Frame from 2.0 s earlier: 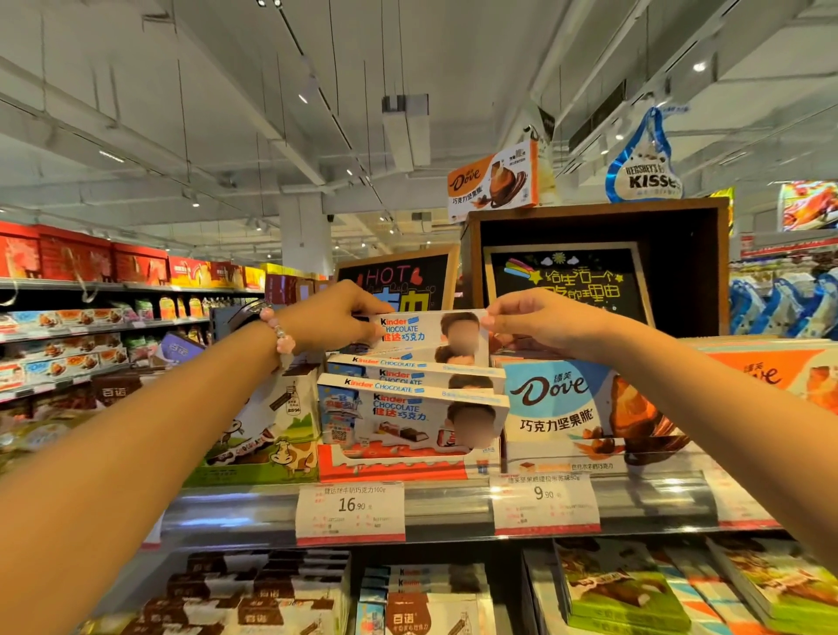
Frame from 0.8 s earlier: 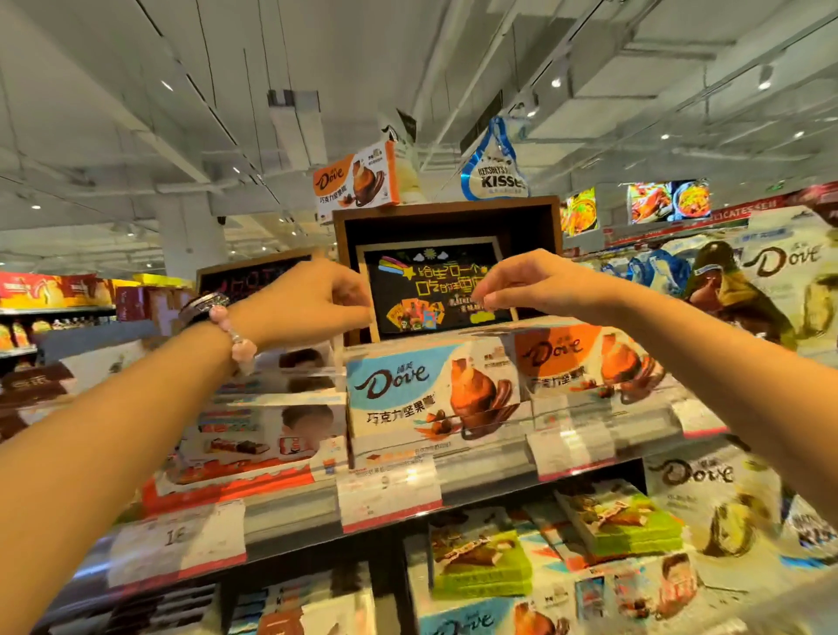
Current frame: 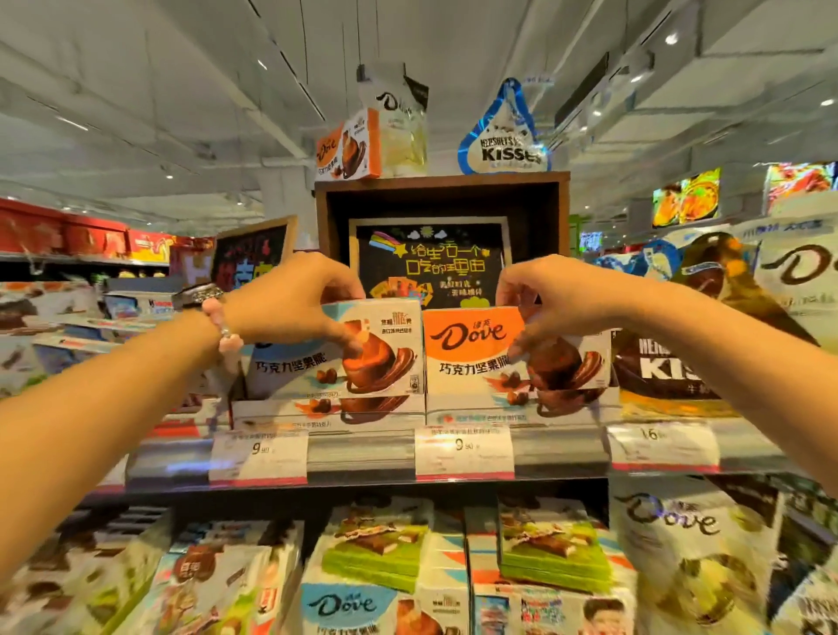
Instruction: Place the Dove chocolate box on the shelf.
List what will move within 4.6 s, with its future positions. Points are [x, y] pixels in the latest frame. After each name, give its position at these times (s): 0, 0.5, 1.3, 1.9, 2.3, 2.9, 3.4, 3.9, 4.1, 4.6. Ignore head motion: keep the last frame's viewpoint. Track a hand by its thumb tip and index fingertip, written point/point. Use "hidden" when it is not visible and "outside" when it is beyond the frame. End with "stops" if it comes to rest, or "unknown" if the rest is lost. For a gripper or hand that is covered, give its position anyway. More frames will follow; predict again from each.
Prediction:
blue and white Dove chocolate box: [335, 351] [312, 234] [187, 245] [232, 278] [236, 288] [238, 289] [268, 321] [406, 326] [459, 324] [515, 318]
orange and white Dove chocolate box: [516, 354] [523, 280] [329, 335] [328, 349] [327, 358] [324, 363] [336, 369] stops
left hand: [370, 349]/[371, 314] [327, 231]/[326, 190] [231, 226]/[262, 196] [261, 250]/[296, 218] [269, 259]/[306, 230] [278, 262]/[308, 233] [307, 294]/[335, 271] [412, 306]/[405, 276] [427, 297]/[424, 269] [378, 357]/[383, 308]
right hand: [505, 357]/[499, 311] [498, 282]/[490, 238] [329, 297]/[328, 275] [326, 271]/[327, 266] [335, 262]/[341, 255] [335, 263]/[345, 255] [383, 244]/[375, 271] [476, 275]/[457, 264] [508, 284]/[486, 264] [508, 308]/[489, 275]

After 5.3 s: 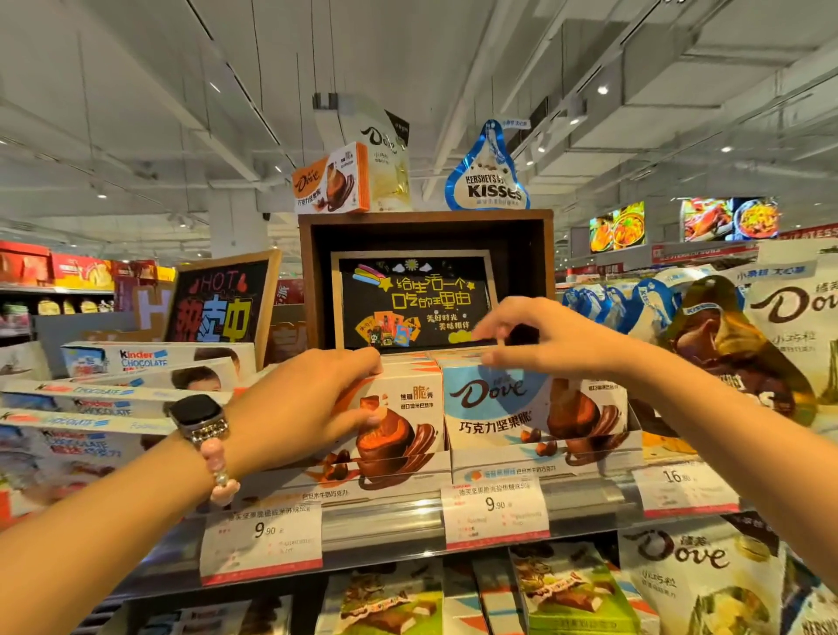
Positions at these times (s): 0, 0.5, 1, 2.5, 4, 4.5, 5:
blue and white Dove chocolate box: hidden hidden [342, 340] [535, 355] [539, 410] stops
left hand: [391, 413]/[388, 377] [392, 417]/[390, 376] [392, 417]/[388, 376] [473, 354]/[471, 287] [469, 391]/[471, 353] [472, 389]/[473, 355] [374, 393]/[376, 338]
right hand: [472, 351]/[460, 338] [383, 359]/[381, 362] [388, 321]/[388, 323] [598, 330]/[566, 315] [499, 348]/[499, 352] [491, 348]/[504, 366] [499, 239]/[500, 247]

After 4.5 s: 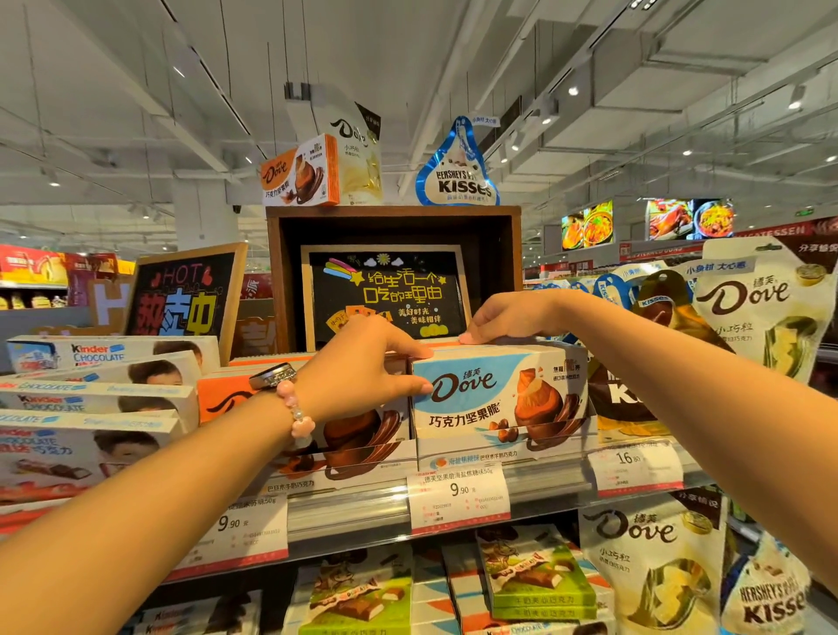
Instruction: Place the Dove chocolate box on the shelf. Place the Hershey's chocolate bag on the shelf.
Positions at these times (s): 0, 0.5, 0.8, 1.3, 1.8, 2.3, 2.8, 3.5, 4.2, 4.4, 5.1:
orange and white Dove chocolate box: hidden [473, 278] [402, 296] [306, 377] [309, 415] [310, 424] [333, 411] stops
brown Hershey's Kisses bag: [642, 367] [642, 367] [642, 367] [642, 367] [642, 367] [642, 367] [642, 367] [642, 367] [748, 370] [753, 367] outside
white Dove chocolate pouch: [762, 301] [762, 301] [762, 301] [762, 301] [762, 301] [762, 301] [762, 301] [762, 301] outside outside outside
left hand: [437, 379]/[440, 346] [340, 384]/[343, 330] [272, 364]/[291, 290] [235, 374]/[242, 343] [244, 424]/[250, 381] [255, 416]/[262, 385] [299, 410]/[296, 365] [678, 338]/[659, 307] [657, 318]/[630, 324] [667, 307]/[637, 320] [784, 359]/[771, 379]
right hand: [458, 340]/[471, 357] [464, 233]/[465, 240] [374, 233]/[386, 250] [376, 356]/[346, 301] [378, 378]/[361, 356] [376, 388]/[366, 370] [393, 378]/[380, 341] [804, 321]/[821, 286] [780, 322]/[771, 318] [792, 308]/[783, 300] outside

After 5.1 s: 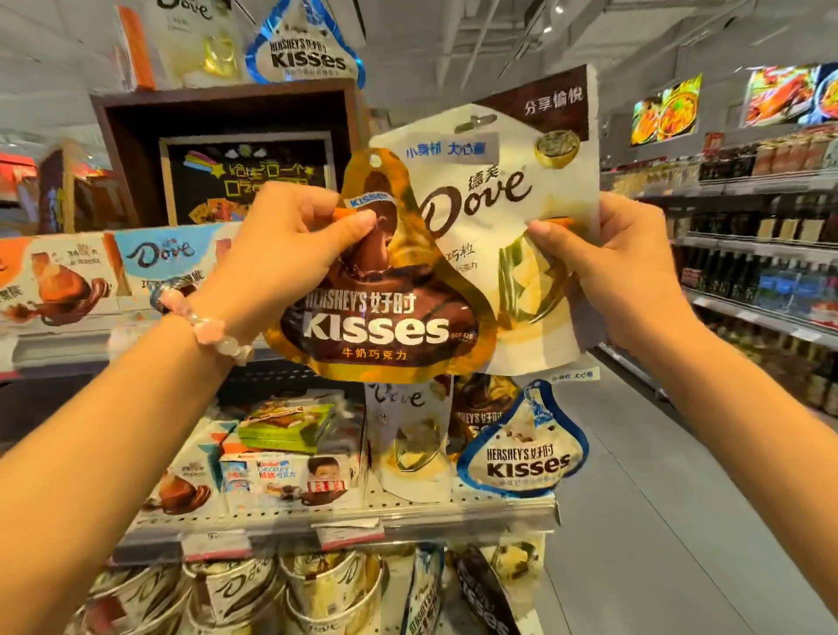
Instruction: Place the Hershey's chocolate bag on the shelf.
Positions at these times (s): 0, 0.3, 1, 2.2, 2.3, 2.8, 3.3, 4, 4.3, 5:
brown Hershey's Kisses bag: [380, 288] [399, 404] [315, 518] [280, 514] [293, 514] [324, 529] [450, 456] [408, 438] [414, 435] [414, 435]
white Dove chocolate pouch: [495, 229] [479, 341] [370, 457] [339, 446] [351, 447] [275, 444] [273, 512] [296, 525] [298, 515] [299, 533]
white Dove chocolate pouch: [410, 435] [410, 435] [410, 435] [492, 601] [477, 620] [453, 625] [530, 601] [453, 559] [460, 553] [466, 532]
left hand: [372, 217]/[380, 240] [395, 333]/[403, 351] [301, 457]/[310, 475] [281, 447]/[285, 464] [291, 449]/[295, 465] [293, 459]/[309, 464] [260, 464]/[269, 445] [296, 486]/[304, 453] [302, 472]/[304, 447] [293, 483]/[303, 465]
right hand: [529, 229]/[533, 213] [496, 345]/[484, 340] [447, 427]/[458, 400] [394, 466]/[394, 504] [364, 494]/[371, 491] [398, 511]/[383, 521] [496, 480]/[490, 474] [441, 455]/[434, 468] [459, 465]/[471, 464] [518, 481]/[521, 490]

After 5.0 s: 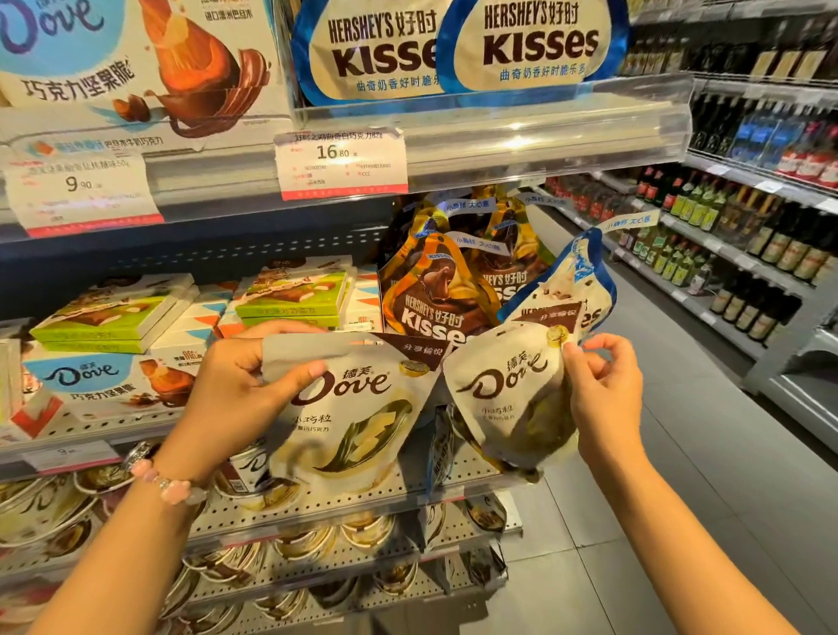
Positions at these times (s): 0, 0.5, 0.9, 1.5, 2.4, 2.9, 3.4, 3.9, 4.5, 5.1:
white Dove chocolate pouch: [351, 412] [397, 447] [465, 451] [432, 454] [474, 498] [458, 529] [419, 525] [392, 501] [383, 460] [368, 481]
white Dove chocolate pouch: [513, 390] [546, 382] [474, 344] [444, 358] hidden hidden hidden hidden hidden hidden
blue and white Hershey's Kisses bag: [570, 285] [570, 285] [570, 285] [551, 299] [591, 430] [475, 461] [413, 450] [378, 421] [363, 380] [349, 400]
brown Hershey's Kisses bag: [490, 431] [490, 431] [490, 431] [490, 431] [490, 431] [490, 431] [490, 420] [508, 432] [582, 308] [551, 308]
left hand: [331, 362]/[343, 342] [390, 415]/[396, 385] [431, 395]/[434, 383] [405, 394]/[385, 345] [465, 442]/[480, 432] [463, 484]/[467, 470] [402, 476]/[423, 468] [367, 456]/[378, 465] [350, 413]/[350, 438] [340, 434]/[351, 428]
right hand: [572, 338]/[579, 345] [616, 350]/[623, 362] [524, 381]/[532, 379] [560, 282]/[585, 253] [586, 405]/[601, 419] [489, 476]/[478, 471] [487, 439]/[510, 416] [535, 423]/[529, 430] [621, 289]/[620, 295] [576, 297]/[591, 283]

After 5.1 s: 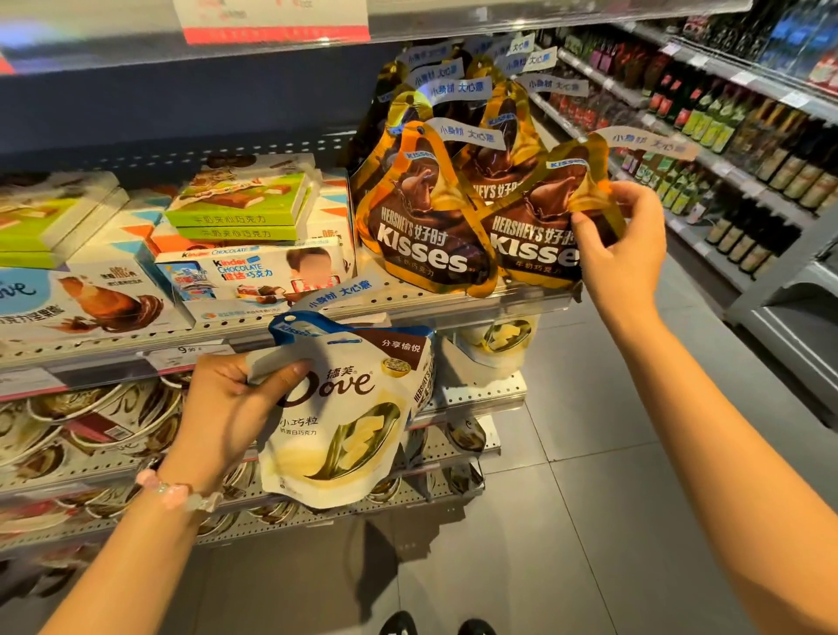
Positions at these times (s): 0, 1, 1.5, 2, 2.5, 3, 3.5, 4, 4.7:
white Dove chocolate pouch: [337, 412] [386, 425] [486, 379] [499, 352] [489, 350] stops
white Dove chocolate pouch: hidden [317, 442] [362, 416] [343, 417] [340, 414] [319, 412] [308, 420] [316, 428] [362, 418]
blue and white Hershey's Kisses bag: [314, 326] [351, 340] [355, 330] [336, 339] [330, 339] [306, 339] [293, 343] [300, 350] [348, 338]
blue and white Hershey's Kisses bag: [429, 348] [429, 348] [429, 348] [429, 348] [429, 348] [429, 348] [390, 371] [404, 389] [401, 438]
left hand: [306, 363]/[315, 357] [354, 378]/[358, 368] [345, 369]/[354, 389] [326, 376]/[330, 382] [319, 376]/[325, 375] [299, 374]/[303, 373] [283, 380]/[292, 371] [293, 388]/[302, 381] [348, 382]/[350, 382]
right hand: [581, 211]/[600, 195] [425, 395]/[426, 382] [524, 357]/[524, 363] [530, 344]/[526, 356] [516, 350]/[517, 346] [435, 383]/[435, 347] [420, 369]/[423, 346] [449, 372]/[444, 356] [421, 413]/[422, 409]

